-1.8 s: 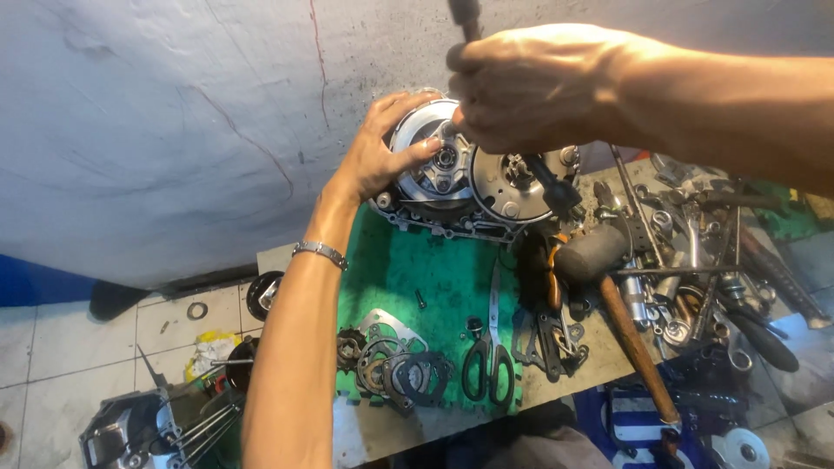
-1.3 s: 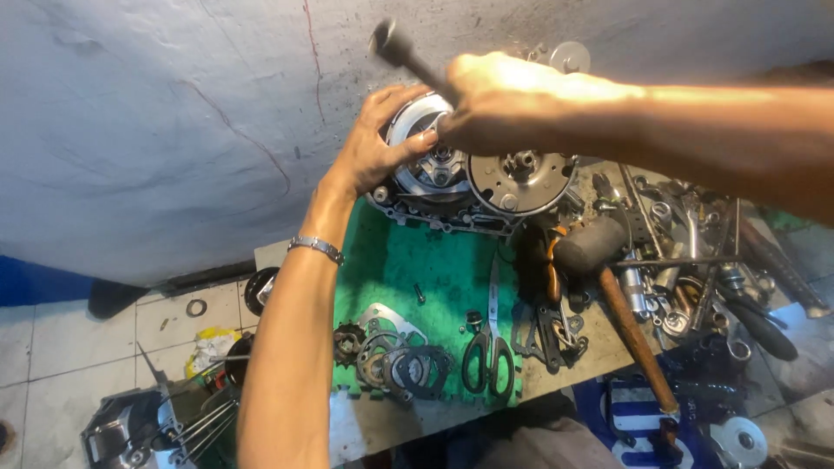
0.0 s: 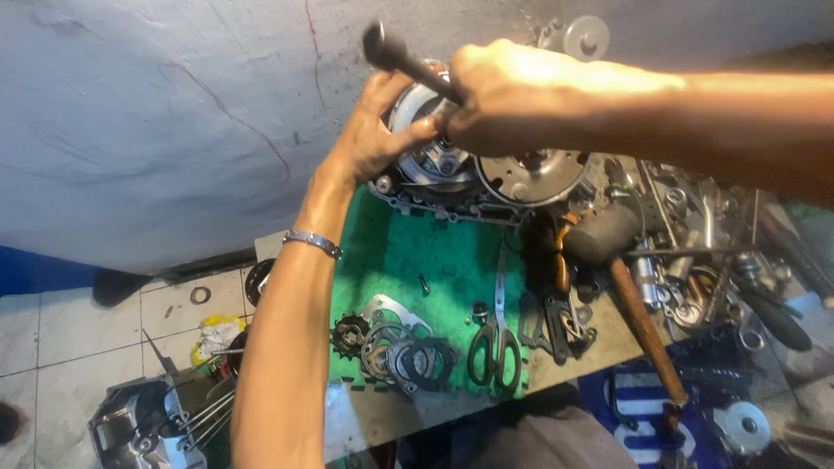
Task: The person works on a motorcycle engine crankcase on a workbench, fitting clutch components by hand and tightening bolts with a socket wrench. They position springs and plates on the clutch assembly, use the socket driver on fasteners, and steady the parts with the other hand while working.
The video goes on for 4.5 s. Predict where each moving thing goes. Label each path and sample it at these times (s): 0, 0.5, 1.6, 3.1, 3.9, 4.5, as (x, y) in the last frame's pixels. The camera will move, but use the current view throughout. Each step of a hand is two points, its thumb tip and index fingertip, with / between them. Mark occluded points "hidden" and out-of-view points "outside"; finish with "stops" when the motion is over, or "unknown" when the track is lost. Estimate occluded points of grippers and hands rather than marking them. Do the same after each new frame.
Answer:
Y-shaped socket wrench: (476, 107) (775, 229) (683, 271) hidden (662, 258) (662, 258)
small steel bolt: (424, 284) (424, 284) (424, 284) (424, 284) (485, 284) (514, 129)
left hand: (437, 130)/(432, 74) (405, 131)/(402, 116) (469, 179)/(455, 169) (391, 194)/(379, 179) (494, 284)/(471, 258) (419, 169)/(405, 129)
right hand: (453, 121)/(485, 120) (688, 218)/(696, 148) (668, 283)/(665, 246) (593, 252)/(587, 238) (501, 285)/(489, 259) (513, 121)/(507, 93)

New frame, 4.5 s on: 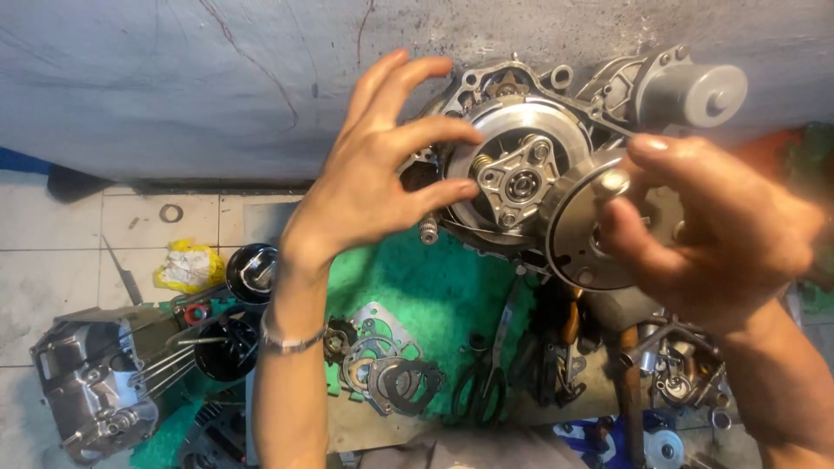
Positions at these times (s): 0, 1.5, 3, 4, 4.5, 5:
small steel bolt: (611, 184) hidden (489, 179) (482, 173) (482, 173) hidden
left hand: (465, 188)/(463, 132) (428, 167)/(415, 135) (502, 199)/(473, 176) (497, 210)/(445, 66) (492, 203)/(462, 65) (468, 197)/(447, 67)
right hand: (620, 182)/(633, 148) (476, 193)/(510, 160) (503, 177)/(486, 94) (517, 167)/(489, 87) (515, 170)/(475, 82) (552, 190)/(461, 179)

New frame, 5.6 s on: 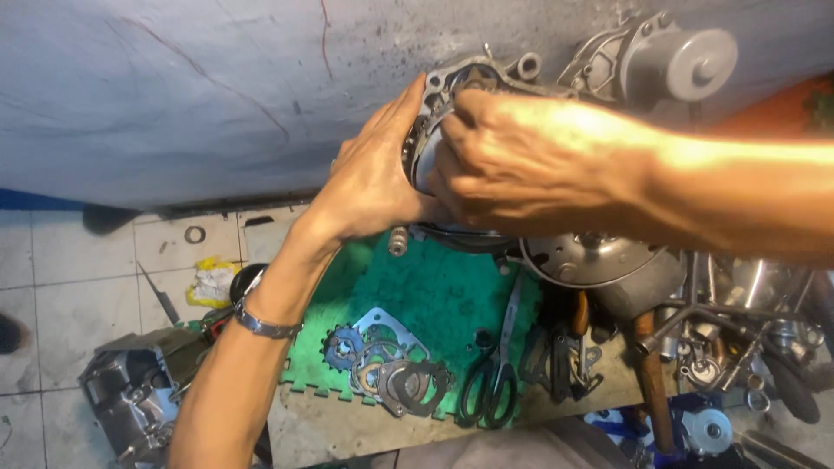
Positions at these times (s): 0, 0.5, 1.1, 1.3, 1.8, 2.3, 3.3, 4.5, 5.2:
left hand: (438, 208)/(415, 70) (442, 206)/(416, 73) (444, 191)/(451, 165) (450, 207)/(453, 171) (473, 200)/(462, 125) (483, 184)/(516, 96) (453, 183)/(484, 91) (470, 217)/(484, 92) (446, 192)/(505, 175)
right hand: (489, 173)/(490, 139) (561, 173)/(491, 164) (493, 220)/(472, 158) (481, 208)/(471, 152) (476, 197)/(480, 136) (494, 201)/(458, 169) (505, 187)/(496, 151) (634, 173)/(640, 114) (561, 287)/(617, 232)

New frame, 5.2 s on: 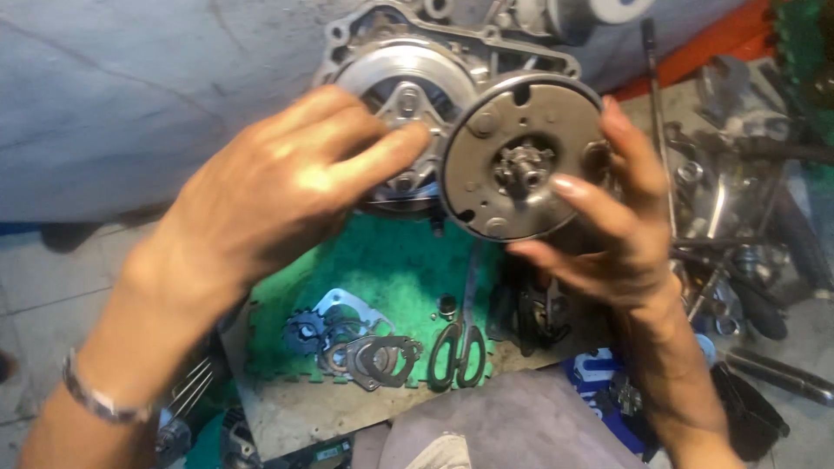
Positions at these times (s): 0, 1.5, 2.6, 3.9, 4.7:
Y-shaped socket wrench: (691, 245) (691, 245) (698, 234) (382, 142) (403, 149)
left hand: (356, 160)/(412, 132) (451, 307)/(450, 293) (318, 176)/(289, 132) (347, 162)/(329, 127) (376, 165)/(363, 50)
right hand: (508, 245)/(550, 178) (712, 181)/(714, 163) (686, 220)/(690, 163) (391, 150)/(398, 135) (374, 132)/(375, 156)

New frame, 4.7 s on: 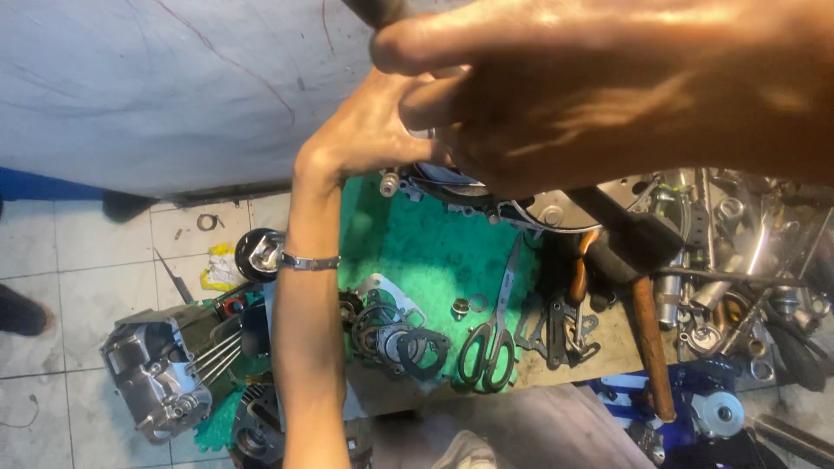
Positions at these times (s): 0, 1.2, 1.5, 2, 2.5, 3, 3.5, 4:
Y-shaped socket wrench: (508, 130) (455, 189) (425, 140) (421, 162) (440, 170) (446, 163) (450, 178) (408, 214)
left hand: (449, 158)/(454, 53) (458, 134)/(463, 48) (406, 139)/(380, 70) (365, 145)/(343, 159) (372, 156)/(344, 168) (391, 101)/(386, 81) (752, 166)/(696, 42) (412, 337)/(415, 337)
right hand: (485, 112)/(475, 137) (525, 113)/(521, 118) (468, 145)/(474, 151) (458, 184)/(461, 146) (484, 161)/(419, 162) (468, 163)/(430, 149) (495, 177)/(440, 158) (468, 189)/(424, 180)

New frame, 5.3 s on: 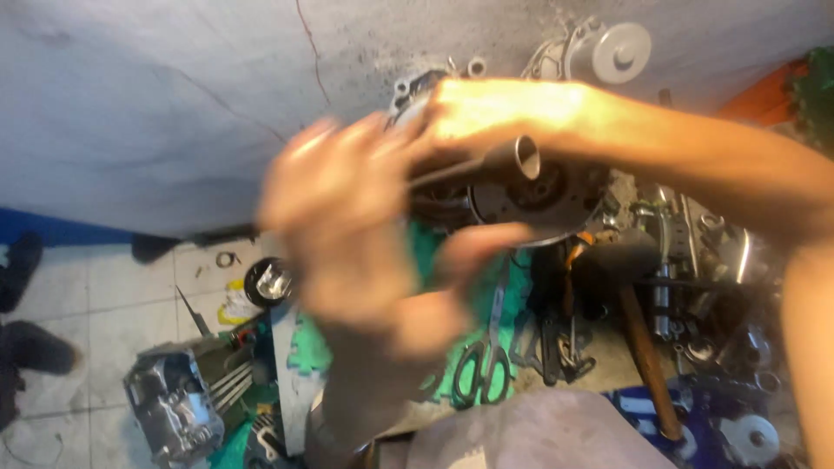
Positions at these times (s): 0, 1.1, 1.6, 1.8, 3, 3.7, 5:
Y-shaped socket wrench: (407, 186) (447, 200) (411, 194) (426, 192) hidden (438, 201) (441, 207)
left hand: (497, 212)/(402, 145) (435, 224)/(424, 194) (374, 153)/(349, 143) (421, 209)/(393, 176) (646, 130)/(663, 112) (535, 313)/(491, 282) (615, 277)/(555, 301)
right hand: (435, 196)/(403, 192) (452, 197)/(411, 175) (469, 205)/(414, 192) (459, 203)/(419, 189) (467, 178)/(424, 177) (473, 195)/(438, 174) (463, 197)/(431, 182)

